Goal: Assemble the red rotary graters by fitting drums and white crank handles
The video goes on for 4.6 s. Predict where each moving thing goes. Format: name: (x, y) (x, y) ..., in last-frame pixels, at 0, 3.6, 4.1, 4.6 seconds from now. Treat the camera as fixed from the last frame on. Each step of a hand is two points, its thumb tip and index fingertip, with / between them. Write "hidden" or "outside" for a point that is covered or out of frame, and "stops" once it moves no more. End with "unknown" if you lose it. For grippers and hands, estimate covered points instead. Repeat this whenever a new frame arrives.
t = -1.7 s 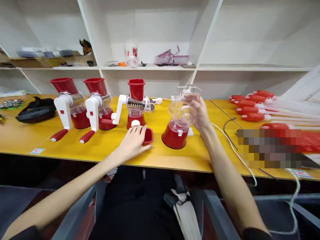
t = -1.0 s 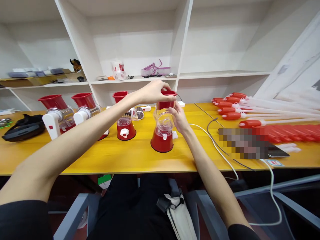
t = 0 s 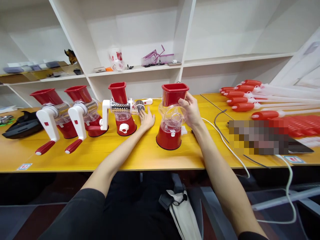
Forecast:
white crank handle with red grip: (147, 101) hidden hidden (236, 46)
flat white crank cover: hidden (155, 102) (138, 114) (60, 138)
perforated steel grater drum: (139, 106) (163, 122) stops
left hand: (154, 116)/(148, 108) (154, 105)/(155, 106) (142, 115)/(143, 116) (73, 143)/(66, 140)

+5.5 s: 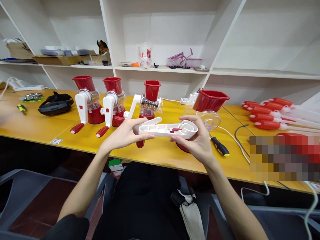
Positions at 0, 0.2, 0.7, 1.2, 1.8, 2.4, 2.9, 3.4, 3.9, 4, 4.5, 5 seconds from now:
white crank handle with red grip: (169, 130) (168, 129) (174, 136) (173, 134) (175, 132) (176, 133) (176, 135) (178, 137) (181, 140) (182, 138) (185, 135) (187, 137)
flat white crank cover: (142, 125) (135, 107) (154, 124) (161, 124) (165, 131) (170, 133) (169, 136) (170, 139) (174, 145) (174, 143) (175, 136) (180, 135)
left hand: (154, 135)/(151, 133) (139, 113)/(143, 120) (157, 121)/(149, 109) (157, 118)/(146, 121) (162, 130)/(156, 131) (164, 135)/(173, 121) (168, 141)/(176, 124) (174, 145)/(178, 125) (173, 144)/(176, 145) (175, 142)/(172, 144) (170, 144)/(178, 131) (163, 131)/(180, 129)
right hand: (172, 136)/(181, 121) (170, 136)/(179, 124) (166, 143)/(176, 129) (169, 142)/(182, 126) (174, 138)/(186, 124) (177, 136)/(187, 125) (176, 140)/(184, 125) (178, 139)/(184, 128) (188, 136)/(190, 119) (188, 135)/(191, 117) (191, 141)/(199, 126) (199, 139)/(206, 125)

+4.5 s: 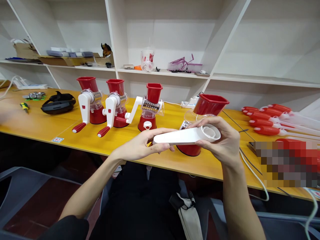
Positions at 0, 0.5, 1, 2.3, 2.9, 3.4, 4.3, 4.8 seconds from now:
white crank handle with red grip: (186, 137) (188, 139) (189, 140) (174, 138) (169, 143) (170, 145) (169, 141) (170, 143)
flat white crank cover: (177, 137) (181, 137) (182, 138) (176, 149) (175, 156) (176, 158) (173, 153) (175, 155)
left hand: (171, 145)/(179, 133) (165, 132)/(181, 130) (168, 137)/(181, 131) (171, 141)/(169, 112) (173, 150)/(171, 122) (174, 152)/(175, 120) (175, 144)/(169, 122) (176, 146)/(171, 123)
right hand: (191, 142)/(200, 128) (199, 141)/(206, 127) (199, 143)/(205, 128) (172, 142)/(168, 143) (169, 145)/(164, 149) (172, 145)/(166, 156) (172, 139)/(168, 131) (172, 140)/(168, 134)

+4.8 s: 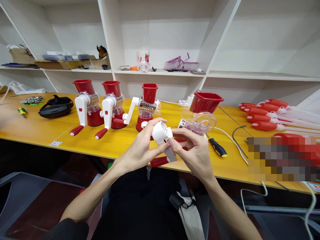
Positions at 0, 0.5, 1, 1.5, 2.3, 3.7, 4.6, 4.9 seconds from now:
white crank handle with red grip: (166, 142) (167, 143) (166, 141) (165, 141) (165, 141) (164, 134) (163, 135) (161, 136)
flat white crank cover: (170, 154) (172, 155) (173, 152) (170, 153) (170, 154) (169, 140) (167, 142) (165, 143)
left hand: (171, 145)/(166, 123) (172, 145)/(167, 124) (170, 146)/(166, 121) (170, 147)/(166, 122) (169, 151)/(167, 125) (167, 138)/(164, 121) (160, 137)/(159, 123) (158, 138)/(155, 121)
right hand: (167, 139)/(164, 134) (168, 139)/(166, 135) (167, 140)/(158, 133) (162, 142)/(162, 146) (165, 141)/(162, 150) (162, 137)/(168, 142) (160, 138)/(166, 145) (158, 140)/(164, 144)

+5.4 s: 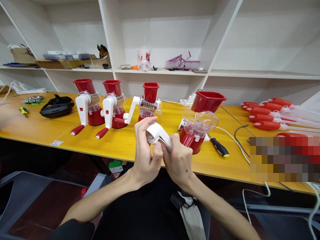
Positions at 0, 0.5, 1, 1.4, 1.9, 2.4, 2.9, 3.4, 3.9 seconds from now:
white crank handle with red grip: (162, 136) (162, 137) (160, 140) (161, 139) (165, 138) (157, 131) (156, 133) (172, 145) (196, 148)
flat white crank cover: (166, 143) (165, 144) (163, 148) (164, 145) (171, 145) (162, 138) (160, 142) (173, 149) (196, 152)
left hand: (161, 141)/(155, 121) (161, 142)/(156, 123) (157, 144)/(156, 131) (160, 142)/(158, 132) (168, 139)/(166, 122) (163, 127)/(151, 115) (164, 130)/(153, 121) (161, 133)/(165, 128) (186, 122)/(184, 119)
right hand: (159, 141)/(165, 145) (159, 142)/(165, 146) (159, 143)/(161, 144) (161, 141)/(164, 147) (160, 140)/(166, 148) (159, 139)/(157, 140) (153, 141)/(154, 142) (172, 153)/(174, 153) (193, 152)/(193, 149)

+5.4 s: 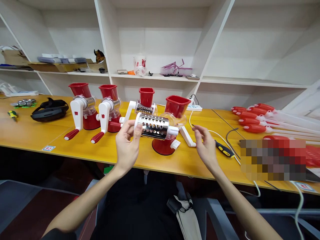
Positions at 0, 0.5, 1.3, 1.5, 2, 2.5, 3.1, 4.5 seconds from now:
red plastic hopper insert: (177, 106) (177, 106) (181, 103) (176, 104) (180, 108) (183, 109) (181, 110) (174, 114)
clear grater body with red base: (166, 139) (166, 139) (170, 133) (169, 133) (173, 136) (171, 135) (175, 136) (169, 142)
perforated steel grater drum: (154, 127) (218, 129) (210, 133) (209, 132) (198, 138) (184, 147) (145, 123) (170, 131)
left hand: (144, 124)/(142, 127) (171, 132)/(167, 126) (187, 108)/(178, 97) (181, 107)/(177, 97) (186, 119)/(184, 100) (187, 116)/(177, 102) (142, 130)/(136, 124) (153, 119)/(156, 129)
right hand: (195, 132)/(192, 128) (209, 135)/(225, 119) (207, 135)/(214, 124) (212, 132)/(209, 126) (203, 140)/(196, 131) (184, 155)/(190, 135) (198, 144)/(200, 136) (170, 143)/(183, 128)

